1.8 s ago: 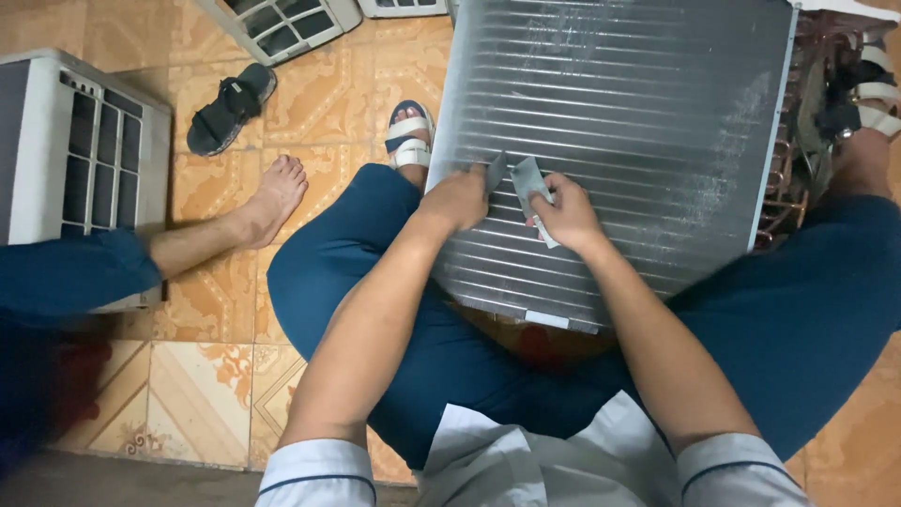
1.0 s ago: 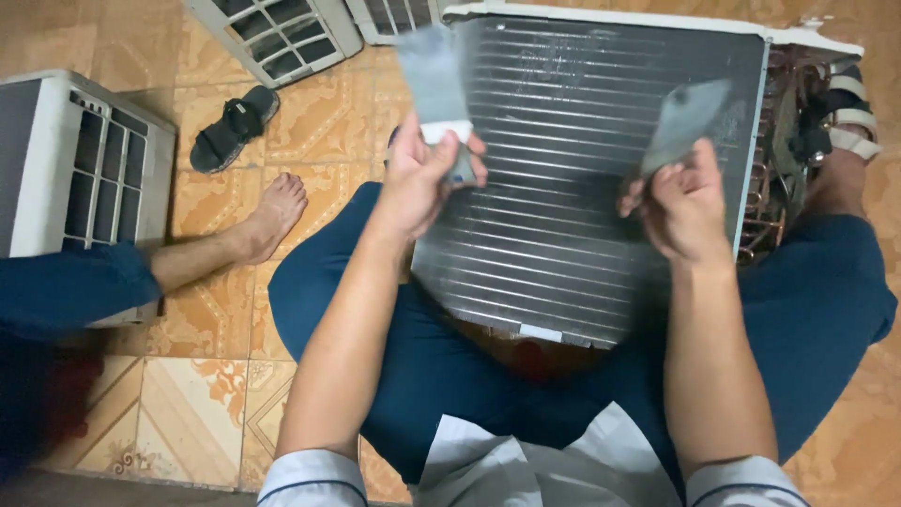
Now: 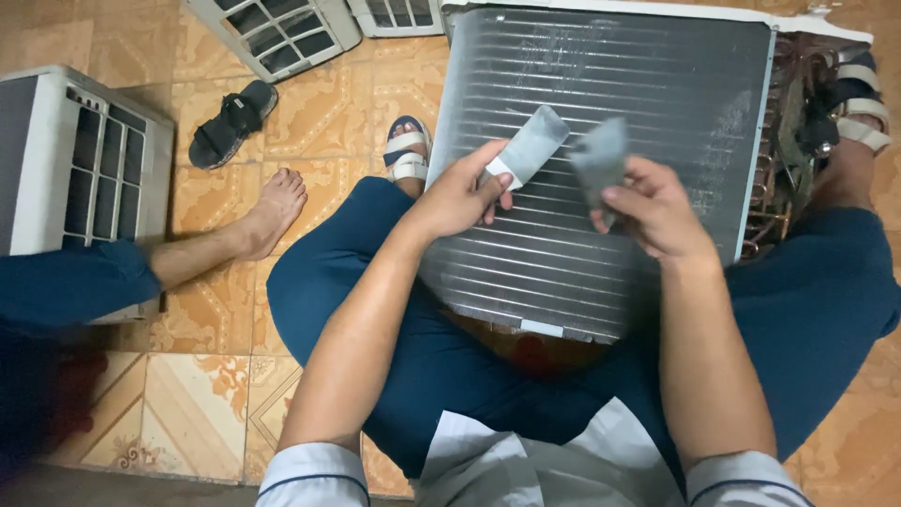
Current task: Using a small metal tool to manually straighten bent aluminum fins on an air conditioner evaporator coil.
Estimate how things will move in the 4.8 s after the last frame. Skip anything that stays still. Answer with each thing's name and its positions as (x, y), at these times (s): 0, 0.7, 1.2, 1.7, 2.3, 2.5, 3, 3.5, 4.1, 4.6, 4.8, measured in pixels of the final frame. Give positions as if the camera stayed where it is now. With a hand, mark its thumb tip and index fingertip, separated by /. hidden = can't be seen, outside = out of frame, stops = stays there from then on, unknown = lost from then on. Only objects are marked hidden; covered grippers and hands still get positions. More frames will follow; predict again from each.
flat metal blade with white tape: (525, 152) (477, 155) (462, 174) (450, 156) (455, 148) (458, 153) (465, 168) (464, 178) stops
plain flat metal blade: (602, 170) (559, 174) (547, 196) (540, 211) (655, 206) (567, 163) (510, 199) (515, 193) (496, 196) stops
left hand: (503, 176)/(520, 145) (465, 178)/(469, 153) (446, 195)/(447, 174) (437, 181)/(440, 160) (436, 174)/(443, 152) (438, 183)/(443, 157) (443, 189)/(452, 169) stops
right hand: (601, 189)/(602, 179) (554, 184)/(559, 172) (542, 193)/(540, 191) (542, 206)/(538, 199) (663, 223)/(648, 224) (573, 180)/(564, 168) (511, 205)/(509, 204) (518, 191)/(511, 191) (497, 201)/(494, 205) stops

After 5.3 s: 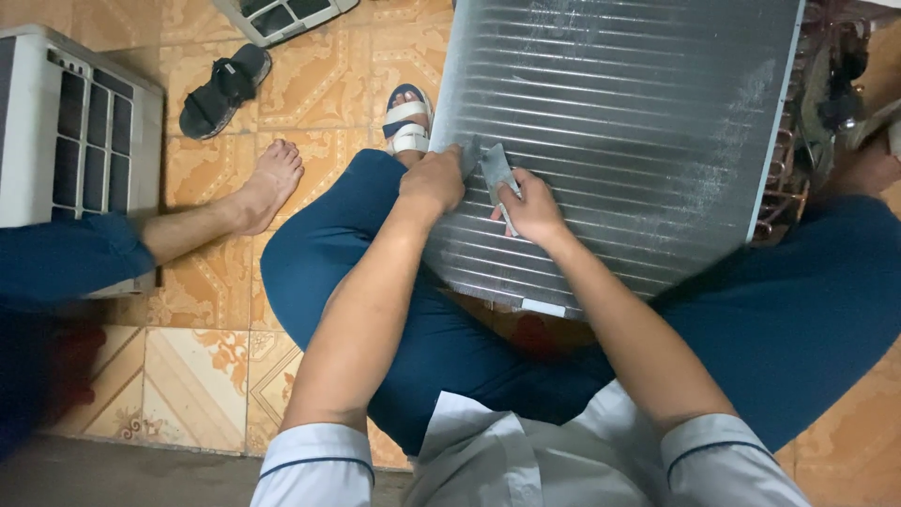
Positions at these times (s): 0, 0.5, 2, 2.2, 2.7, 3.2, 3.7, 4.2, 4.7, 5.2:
left hand: (447, 177)/(454, 156) (462, 174)/(459, 156) (446, 177)/(443, 146) (450, 179)/(449, 150) (453, 183)/(457, 159) (454, 183)/(455, 163) (461, 193)/(459, 168) (463, 191)/(462, 171) (459, 191)/(460, 175) (458, 189)/(460, 165)

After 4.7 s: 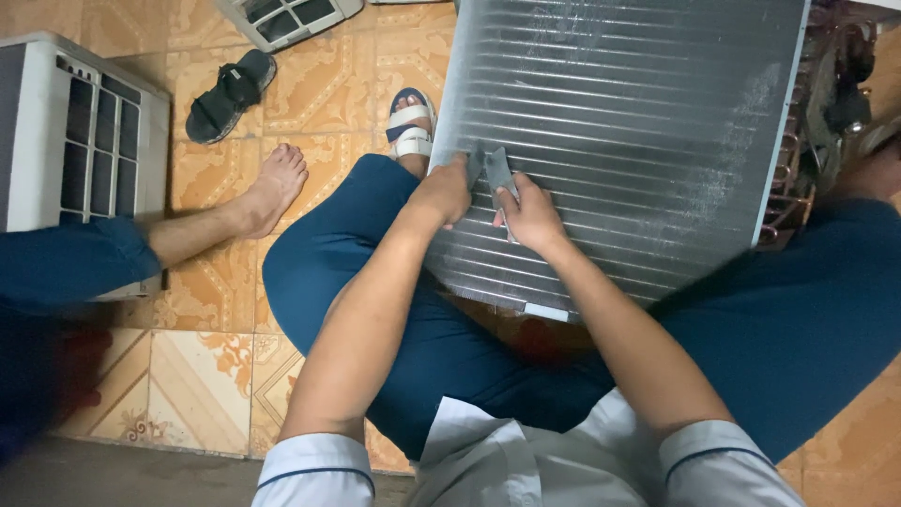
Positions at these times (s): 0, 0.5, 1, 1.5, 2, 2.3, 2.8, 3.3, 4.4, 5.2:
flat metal blade with white tape: (474, 166) (474, 165) (423, 192) (435, 189) (469, 168) stops
plain flat metal blade: (501, 186) (501, 185) (452, 206) (466, 201) (498, 187) (498, 188) (499, 186) (497, 187) (495, 191) (500, 182)
left hand: (460, 195)/(462, 178) (459, 193)/(461, 169) (415, 217)/(413, 200) (429, 212)/(427, 201) (460, 199)/(458, 185) (463, 205)/(462, 202) (461, 206)/(460, 199) (461, 208)/(460, 200) (460, 222)/(461, 202) (464, 219)/(461, 201)
right hand: (493, 195)/(497, 201) (494, 195)/(496, 200) (458, 213)/(459, 215) (468, 210)/(467, 213) (490, 196)/(493, 197) (487, 198)/(492, 201) (489, 198)/(490, 201) (489, 199)/(493, 200) (488, 198)/(489, 203) (496, 190)/(496, 197)

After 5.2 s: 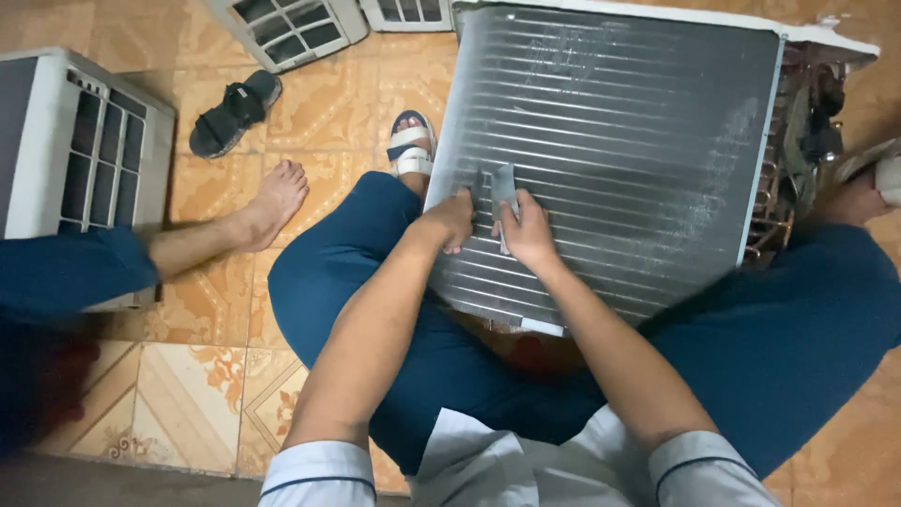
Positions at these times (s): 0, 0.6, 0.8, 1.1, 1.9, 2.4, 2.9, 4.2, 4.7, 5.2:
left hand: (468, 235)/(465, 217) (466, 230)/(465, 218) (467, 229)/(465, 218) (465, 229)/(465, 218) (468, 228)/(466, 219) (468, 223)/(467, 210) stops

